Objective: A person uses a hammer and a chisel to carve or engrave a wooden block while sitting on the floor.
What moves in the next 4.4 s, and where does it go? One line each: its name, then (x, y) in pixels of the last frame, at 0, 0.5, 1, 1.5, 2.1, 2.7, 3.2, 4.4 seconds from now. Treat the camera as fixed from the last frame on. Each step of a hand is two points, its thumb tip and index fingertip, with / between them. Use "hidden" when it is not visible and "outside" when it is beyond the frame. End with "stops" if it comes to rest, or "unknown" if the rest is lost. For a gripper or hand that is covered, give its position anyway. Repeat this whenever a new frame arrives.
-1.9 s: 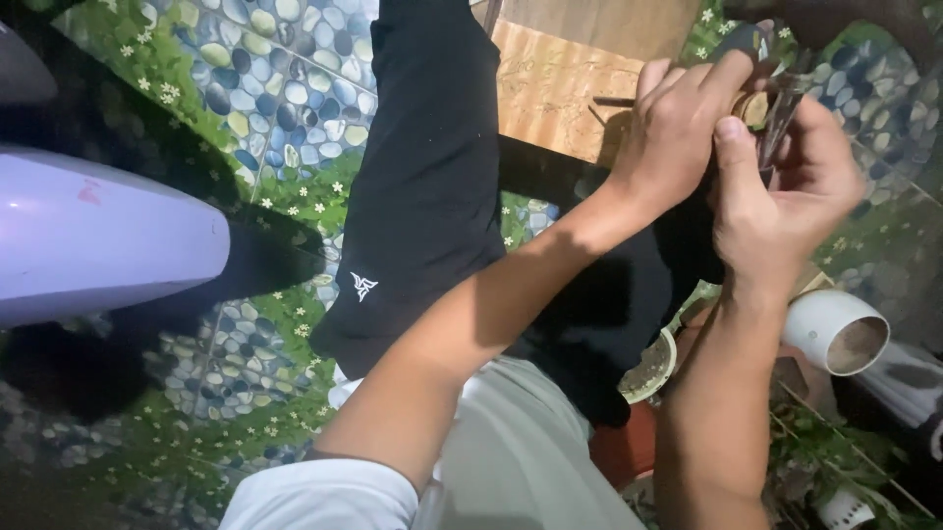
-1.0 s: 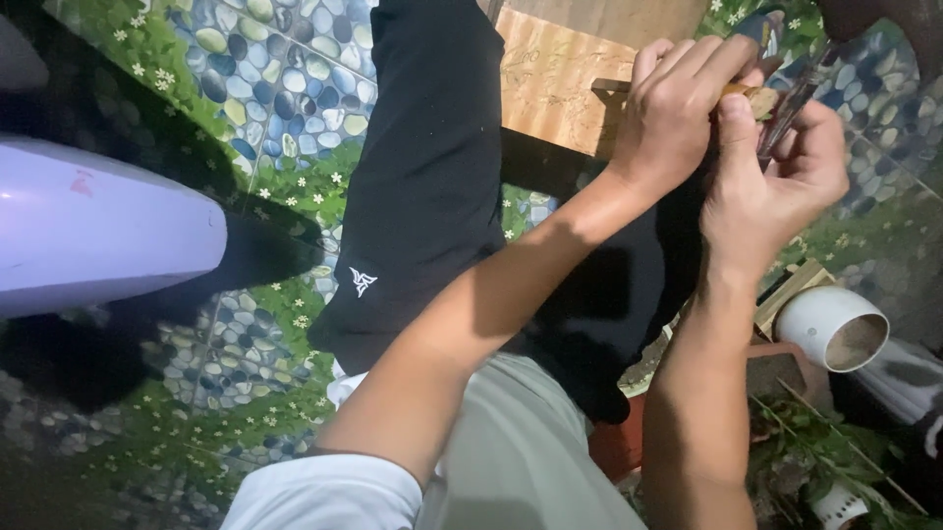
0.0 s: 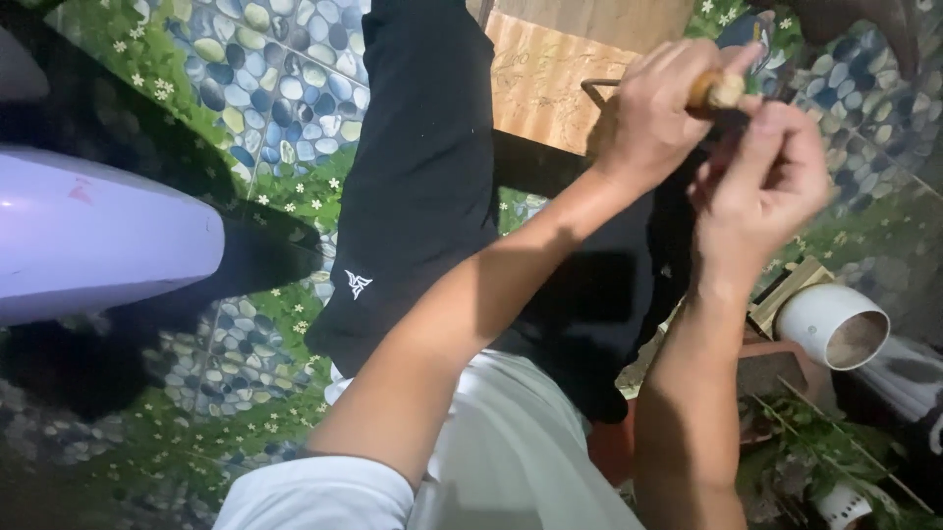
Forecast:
claw hammer: (788, 81) (829, 140) (818, 155) (788, 161) (657, 225) (783, 130) (773, 136) (753, 86)
wooden-handled chisel: (666, 85) (638, 41) outside (607, 45) (567, 155) (639, 49) (640, 67) (646, 99)
left hand: (749, 79)/(719, 86) (673, 28)/(675, 23) outside/(613, 15) outside/(614, 48) (599, 124)/(592, 149) (661, 16)/outside (683, 17)/(663, 49) (715, 99)/(690, 106)
right hand: (765, 112)/(737, 128) (797, 180)/(765, 169) (795, 188)/(753, 174) (768, 195)/(740, 178) (650, 250)/(655, 233) (764, 167)/(785, 128) (769, 171)/(781, 156) (715, 115)/(730, 95)

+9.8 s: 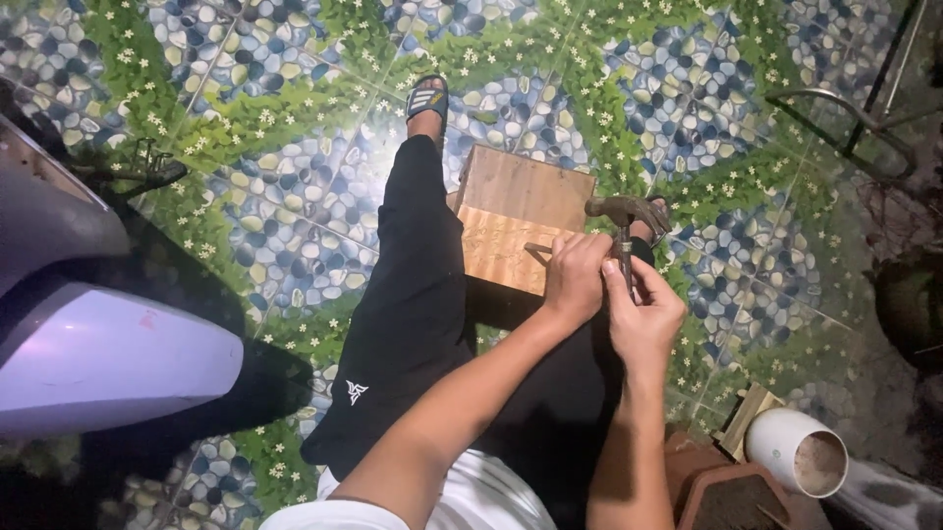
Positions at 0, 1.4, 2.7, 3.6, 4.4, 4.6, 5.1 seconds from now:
claw hammer: (625, 246) (655, 311) (642, 260) (621, 229) (614, 227) stops
left hand: (616, 259)/(603, 263) (616, 244)/(596, 261) (607, 250)/(596, 256) (609, 244)/(602, 242) (603, 247)/(595, 247) (604, 246)/(592, 251) (604, 247)/(591, 256)
right hand: (611, 267)/(623, 258) (650, 326)/(650, 321) (611, 269)/(629, 262) (608, 249)/(625, 242) (603, 248)/(611, 236) stops

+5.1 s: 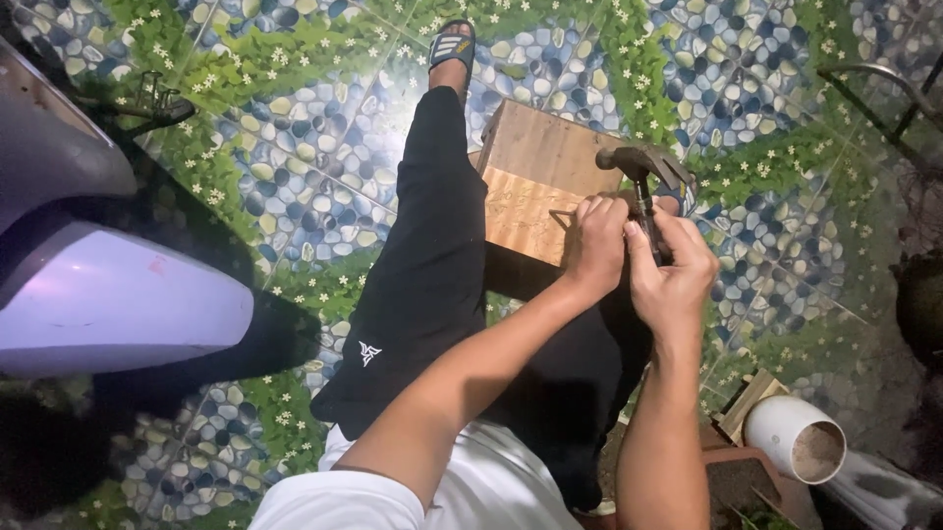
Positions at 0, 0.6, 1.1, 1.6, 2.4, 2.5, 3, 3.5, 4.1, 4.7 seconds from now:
claw hammer: (645, 202) (649, 203) (651, 205) (681, 222) (679, 270) (723, 288) (681, 244) (671, 221) (671, 206) (671, 202)
left hand: (635, 221)/(620, 231) (636, 219)/(623, 230) (639, 219)/(626, 230) (641, 215)/(627, 226) (647, 195)/(610, 224) (641, 191)/(607, 224) (644, 202)/(629, 219) (652, 236)/(643, 235) (650, 219)/(642, 217) (648, 211)/(639, 213)
right hand: (633, 224)/(644, 208) (635, 225)/(646, 208) (638, 224)/(648, 212) (676, 247)/(683, 231) (673, 295)/(676, 281) (703, 302)/(713, 294) (657, 260)/(676, 250) (638, 236)/(651, 233) (641, 223)/(653, 228) (642, 215)/(652, 227)

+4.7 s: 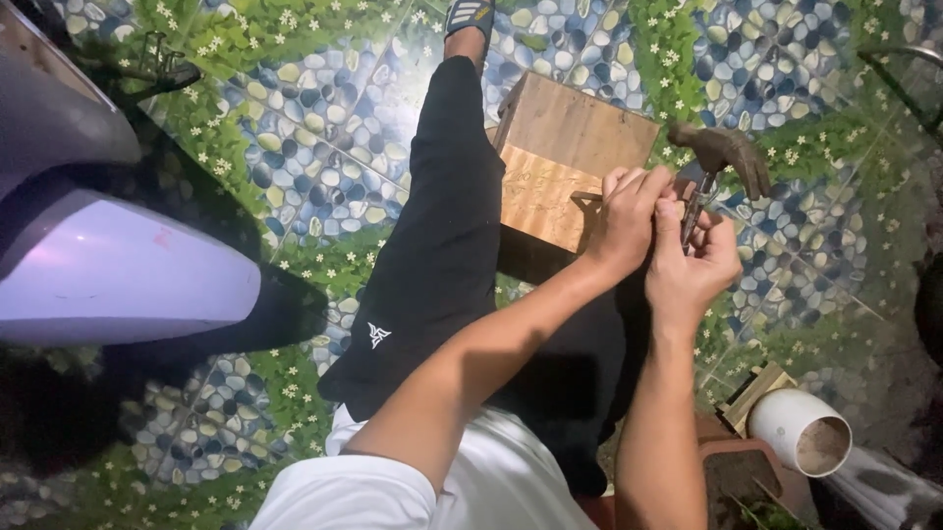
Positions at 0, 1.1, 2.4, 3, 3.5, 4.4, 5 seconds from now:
claw hammer: (703, 190) (700, 192) (755, 273) (707, 209) (711, 195) (690, 187) (686, 187)
left hand: (676, 199)/(666, 201) (671, 202)/(665, 203) (659, 188)/(652, 196) (680, 212)/(677, 201) (690, 201)/(681, 202) (668, 200)/(660, 205) (662, 199)/(656, 207)
right hand: (670, 203)/(679, 216) (668, 204)/(678, 217) (751, 287)/(721, 309) (671, 216)/(683, 219) (692, 215)/(699, 200) (679, 212)/(686, 191) (677, 212)/(682, 198)

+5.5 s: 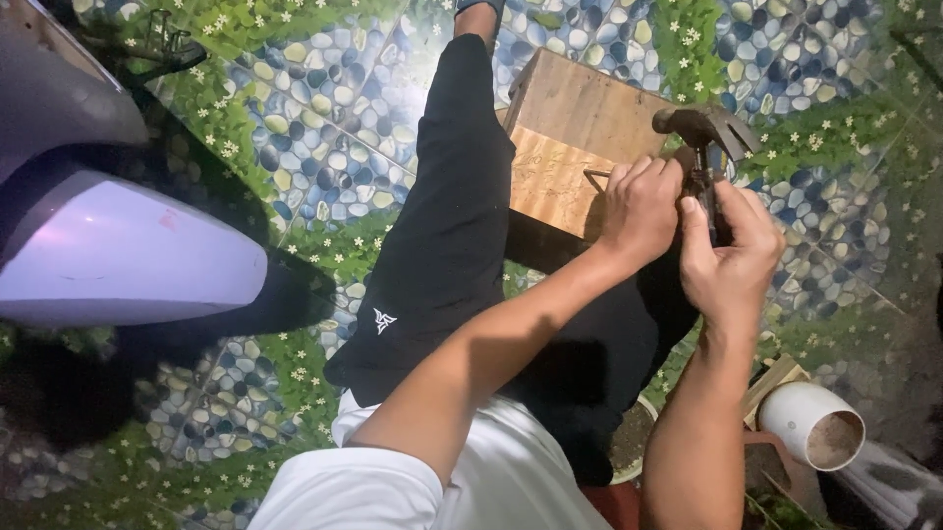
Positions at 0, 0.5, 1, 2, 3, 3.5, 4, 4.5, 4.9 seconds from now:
claw hammer: (704, 174) (702, 174) (701, 177) (708, 183) (716, 191) (718, 189) (728, 195) (754, 234) (724, 262)
wooden-handled chisel: (639, 181) (638, 182) (637, 184) (637, 193) (642, 191) (640, 189) (638, 198) (635, 204) (629, 199)
left hand: (678, 187)/(670, 195) (673, 190)/(668, 194) (673, 188)/(667, 196) (679, 192)/(676, 191) (689, 189)/(690, 190) (691, 191)/(687, 185) (686, 183)/(673, 200) (686, 203)/(669, 217) (679, 192)/(662, 208)
right hand: (693, 200)/(700, 191) (693, 201)/(703, 198) (690, 205)/(701, 177) (691, 206)/(697, 213) (696, 206)/(700, 238) (693, 204)/(701, 239) (715, 213)/(708, 223) (743, 255)/(718, 277) (719, 285)/(702, 293)

